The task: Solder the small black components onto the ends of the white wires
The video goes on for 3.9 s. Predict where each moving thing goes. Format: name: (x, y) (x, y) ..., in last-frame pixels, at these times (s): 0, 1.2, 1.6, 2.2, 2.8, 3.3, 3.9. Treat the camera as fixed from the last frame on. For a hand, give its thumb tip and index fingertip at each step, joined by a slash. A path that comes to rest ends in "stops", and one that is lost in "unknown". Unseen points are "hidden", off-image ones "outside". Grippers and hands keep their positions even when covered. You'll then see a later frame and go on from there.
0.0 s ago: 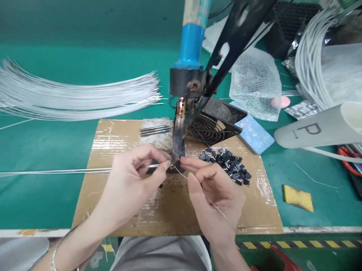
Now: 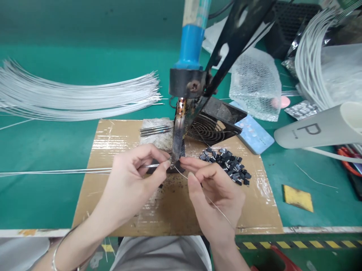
right hand: (186, 177)/(192, 189) (184, 176)/(190, 188) (183, 178)/(189, 188) (182, 178)/(187, 189) stops

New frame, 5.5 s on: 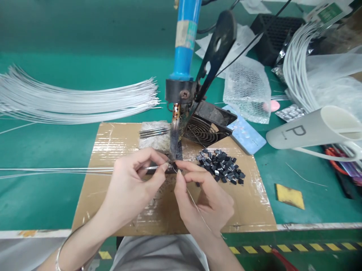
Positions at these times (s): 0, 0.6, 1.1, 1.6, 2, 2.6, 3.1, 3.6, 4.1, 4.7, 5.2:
small bunch of white wires: (79, 171) (77, 172) (77, 172) (74, 172) (74, 173) (72, 174) (73, 173) (66, 172) (41, 172) (51, 151) (51, 151)
thin silver solder wire: (195, 204) (195, 204) (195, 204) (195, 205) (195, 204) (196, 205) (195, 205) (234, 181) (237, 190) (234, 189) (233, 188)
small black component: (174, 166) (173, 166) (174, 166) (174, 166) (174, 166) (174, 167) (174, 166) (168, 173) (158, 178) (156, 172) (156, 172)
left hand: (168, 167)/(168, 173) (167, 167)/(167, 172) (167, 168)/(167, 173) (167, 168)/(167, 174) (168, 168)/(169, 173) (167, 168)/(167, 174) (167, 168)/(166, 173) (155, 173)/(159, 181) (142, 178)/(148, 180) (130, 114)/(127, 117) (116, 115)/(112, 118)
right hand: (179, 178)/(177, 184) (178, 178)/(178, 183) (178, 178)/(178, 183) (178, 177)/(177, 183) (179, 177)/(177, 182) (179, 177)/(177, 183) (178, 178)/(177, 184) (240, 170)/(220, 175) (254, 186)/(216, 174) (246, 181)/(216, 179) (241, 181)/(215, 182)

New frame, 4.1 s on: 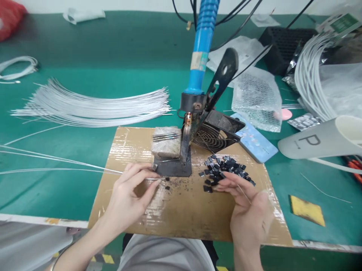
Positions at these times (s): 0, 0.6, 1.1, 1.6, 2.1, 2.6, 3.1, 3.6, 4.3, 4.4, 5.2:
small bunch of white wires: (76, 164) (83, 147) stops
small bunch of white wires: hidden hidden (72, 120) (88, 151) (86, 162) (92, 171) (95, 175) (96, 175) (98, 172) (98, 172) (98, 175)
thin silver solder wire: (245, 196) (243, 195) (242, 194) (208, 211) (208, 212) (210, 203) (207, 207) (208, 204) (210, 202) stops
left hand: (153, 178)/(158, 181) (143, 119)/(141, 121) (133, 120)/(130, 122) (156, 189)/(147, 200) (157, 189)/(154, 198) (175, 189)/(169, 200) (174, 187)/(170, 198) (176, 188)/(172, 198) (177, 189)/(173, 199) (177, 189)/(173, 199) (173, 185)/(173, 191)
right hand: (264, 192)/(224, 179) (255, 187)/(225, 185) (250, 187)/(224, 187) (179, 198)/(178, 208) (177, 194)/(182, 209) (191, 185)/(186, 198) (181, 188)/(173, 189) (179, 188)/(176, 190) (182, 189)/(177, 193) (182, 188)/(177, 192) (184, 186)/(178, 186)

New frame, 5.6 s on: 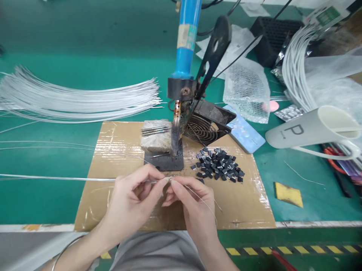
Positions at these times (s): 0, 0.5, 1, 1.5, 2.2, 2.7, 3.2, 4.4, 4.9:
small bunch of white wires: (76, 178) (76, 177) (77, 177) (79, 179) (76, 180) (79, 178) (85, 174) (88, 167) (90, 161)
thin silver solder wire: (201, 199) (203, 199) (205, 197) (203, 203) (224, 193) (230, 196) (216, 196) (203, 195) (199, 192)
small black component: hidden hidden hidden (194, 167) (194, 167) (198, 162) (182, 180) (176, 170) (175, 161)
left hand: (168, 181)/(164, 190) (166, 183)/(165, 194) (166, 184)/(165, 195) (169, 184)/(164, 192) (161, 182)/(162, 187) (162, 179)/(162, 184) (166, 182)/(167, 189) (168, 173)/(168, 177) (167, 163)/(167, 168)
right hand: (173, 183)/(170, 183) (173, 185)/(171, 188) (173, 184)/(171, 188) (174, 184)/(170, 187) (199, 169)/(192, 168) (200, 167)/(198, 166) (181, 173)/(181, 179) (194, 181)/(193, 194) (181, 175)/(185, 184)

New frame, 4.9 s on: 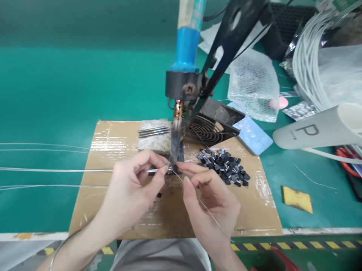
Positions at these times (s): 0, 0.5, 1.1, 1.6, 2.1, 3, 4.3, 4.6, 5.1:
small bunch of white wires: (76, 171) (75, 169) (72, 168) (71, 168) (69, 168) (67, 168) stops
thin silver solder wire: (202, 203) (203, 201) (203, 201) (202, 202) (200, 204) (198, 205) (196, 207) stops
right hand: (182, 182)/(187, 193) (182, 179)/(188, 192) (184, 179)/(188, 193) (182, 181)/(186, 192) (181, 182)/(183, 192) (180, 182)/(180, 190) (179, 182)/(179, 189) stops

